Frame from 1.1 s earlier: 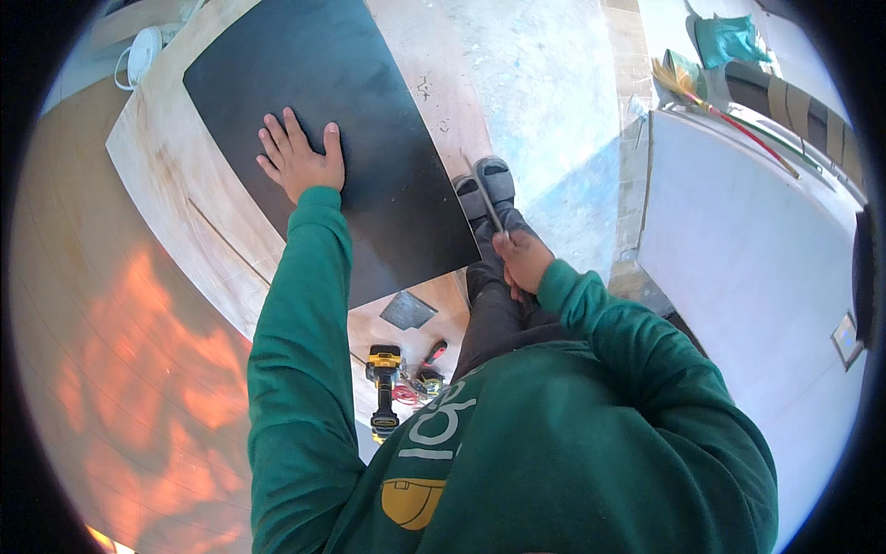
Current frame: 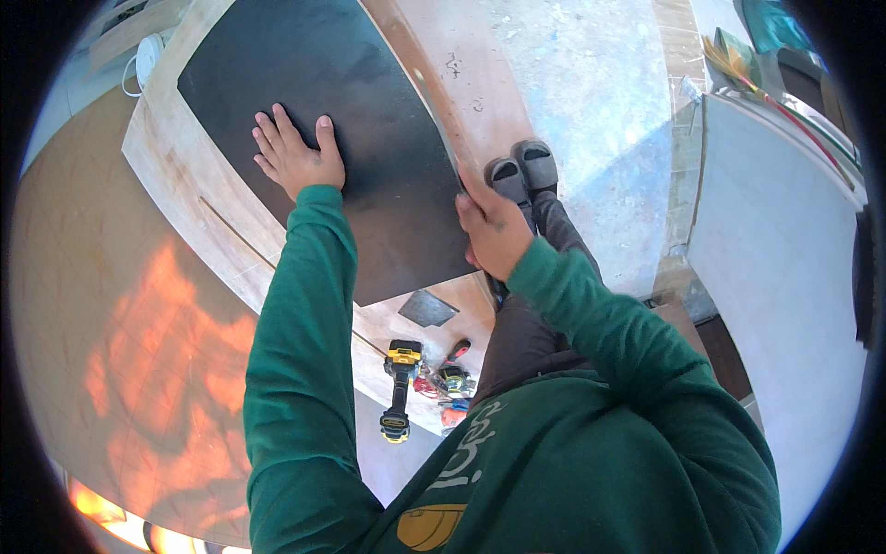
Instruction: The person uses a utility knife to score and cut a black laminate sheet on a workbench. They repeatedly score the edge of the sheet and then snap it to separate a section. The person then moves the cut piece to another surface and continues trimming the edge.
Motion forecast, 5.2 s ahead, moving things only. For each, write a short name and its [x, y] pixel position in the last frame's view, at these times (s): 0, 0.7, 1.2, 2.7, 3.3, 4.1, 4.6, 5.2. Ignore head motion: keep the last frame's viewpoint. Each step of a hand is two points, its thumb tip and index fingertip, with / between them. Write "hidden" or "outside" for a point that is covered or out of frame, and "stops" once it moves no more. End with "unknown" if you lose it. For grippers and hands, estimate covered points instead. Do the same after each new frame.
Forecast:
metal hand file with black handle: [472, 222] [461, 206] [444, 135] outside [382, 8] [427, 86] [480, 188] [510, 257]
right hand: [460, 199]/[457, 170] [450, 186]/[446, 158] [430, 118]/[430, 94] outside outside [411, 73]/[417, 64] [473, 188]/[475, 165] [506, 251]/[507, 229]

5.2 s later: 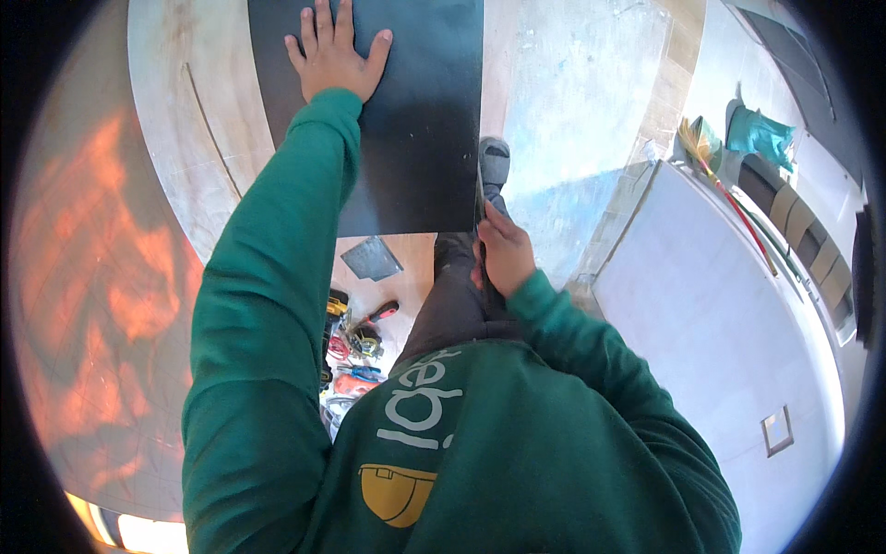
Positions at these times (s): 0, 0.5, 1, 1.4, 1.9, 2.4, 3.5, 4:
metal hand file with black handle: [482, 229] [475, 239] [563, 250] [587, 304] [631, 312] hidden [726, 163] [744, 126]
right hand: [484, 221]/[483, 204] [474, 256]/[476, 237] [555, 255]/[553, 251] [580, 312]/[579, 316] [622, 317]/[621, 321] [644, 257]/[645, 261] [724, 206]/[724, 201] [746, 157]/[744, 149]

